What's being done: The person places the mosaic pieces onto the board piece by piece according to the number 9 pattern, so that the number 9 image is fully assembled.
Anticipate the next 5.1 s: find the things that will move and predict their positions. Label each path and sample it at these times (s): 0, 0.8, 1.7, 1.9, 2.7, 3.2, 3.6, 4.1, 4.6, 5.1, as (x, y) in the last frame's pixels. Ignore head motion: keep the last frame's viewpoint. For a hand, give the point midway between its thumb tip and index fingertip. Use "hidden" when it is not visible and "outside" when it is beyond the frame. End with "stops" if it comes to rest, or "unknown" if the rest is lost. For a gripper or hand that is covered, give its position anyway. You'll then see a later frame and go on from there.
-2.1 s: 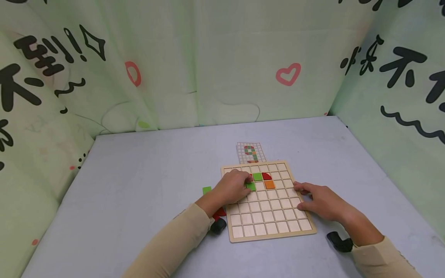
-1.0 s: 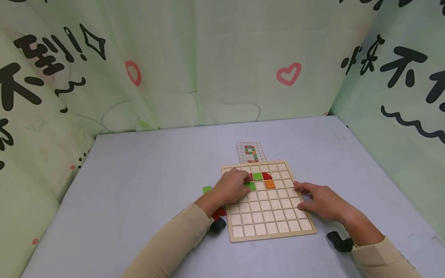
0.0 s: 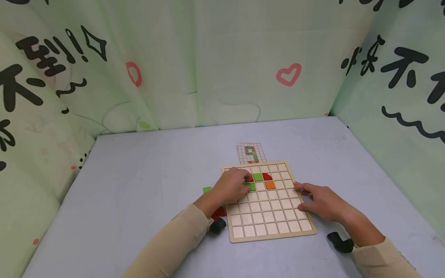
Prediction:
left hand: (256, 182) (245, 184) (230, 186) (227, 188) (226, 200) (228, 204) (229, 206) (228, 203) (231, 205) (231, 206)

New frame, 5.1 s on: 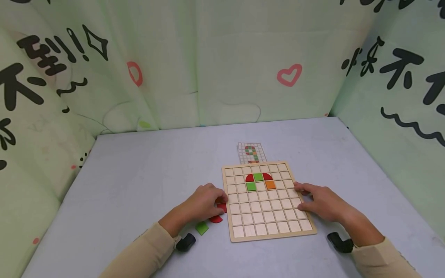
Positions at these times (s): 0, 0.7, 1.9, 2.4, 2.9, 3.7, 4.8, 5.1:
red quarter-circle mosaic piece: (222, 208) (223, 208) (237, 200) (244, 198) (251, 197) stops
left hand: (232, 206) (232, 206) (244, 198) (252, 196) (259, 195) stops

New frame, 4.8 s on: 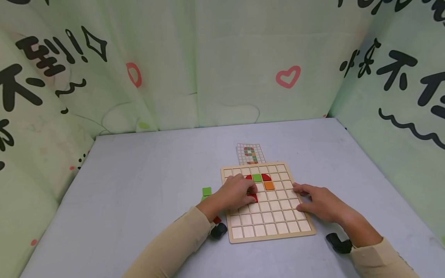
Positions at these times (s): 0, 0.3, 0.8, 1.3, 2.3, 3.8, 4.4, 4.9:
left hand: (261, 197) (260, 197) (261, 196) (262, 196) (263, 196) (240, 190) (226, 188) (222, 191)

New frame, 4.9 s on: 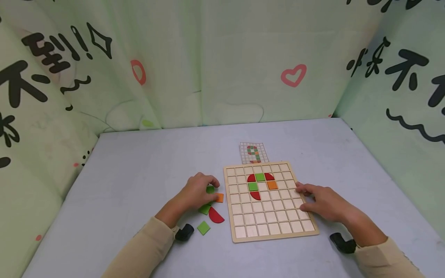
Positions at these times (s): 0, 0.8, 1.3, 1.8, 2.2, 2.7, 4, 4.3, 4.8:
orange square mosaic piece: (219, 198) (219, 197) (219, 198) (219, 198) (219, 198) (219, 197) (223, 193) (228, 193) (237, 192)
left hand: (225, 190) (226, 195) (226, 195) (225, 196) (225, 196) (225, 195) (229, 192) (235, 192) (244, 191)

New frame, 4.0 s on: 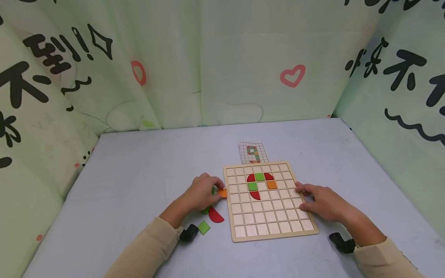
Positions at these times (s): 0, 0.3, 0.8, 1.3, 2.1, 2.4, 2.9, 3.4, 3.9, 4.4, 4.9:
orange square mosaic piece: (222, 193) (228, 193) (237, 192) (245, 191) (257, 192) (260, 193) (263, 194) stops
left hand: (229, 192) (234, 192) (243, 191) (251, 191) (262, 191) (265, 191) (268, 192) stops

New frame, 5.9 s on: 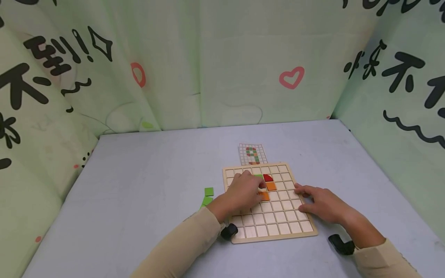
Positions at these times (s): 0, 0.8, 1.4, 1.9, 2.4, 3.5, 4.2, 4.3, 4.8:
left hand: (269, 191) (260, 184) (251, 183) (245, 184) (240, 182) (225, 187) (221, 198) (220, 199) (219, 206)

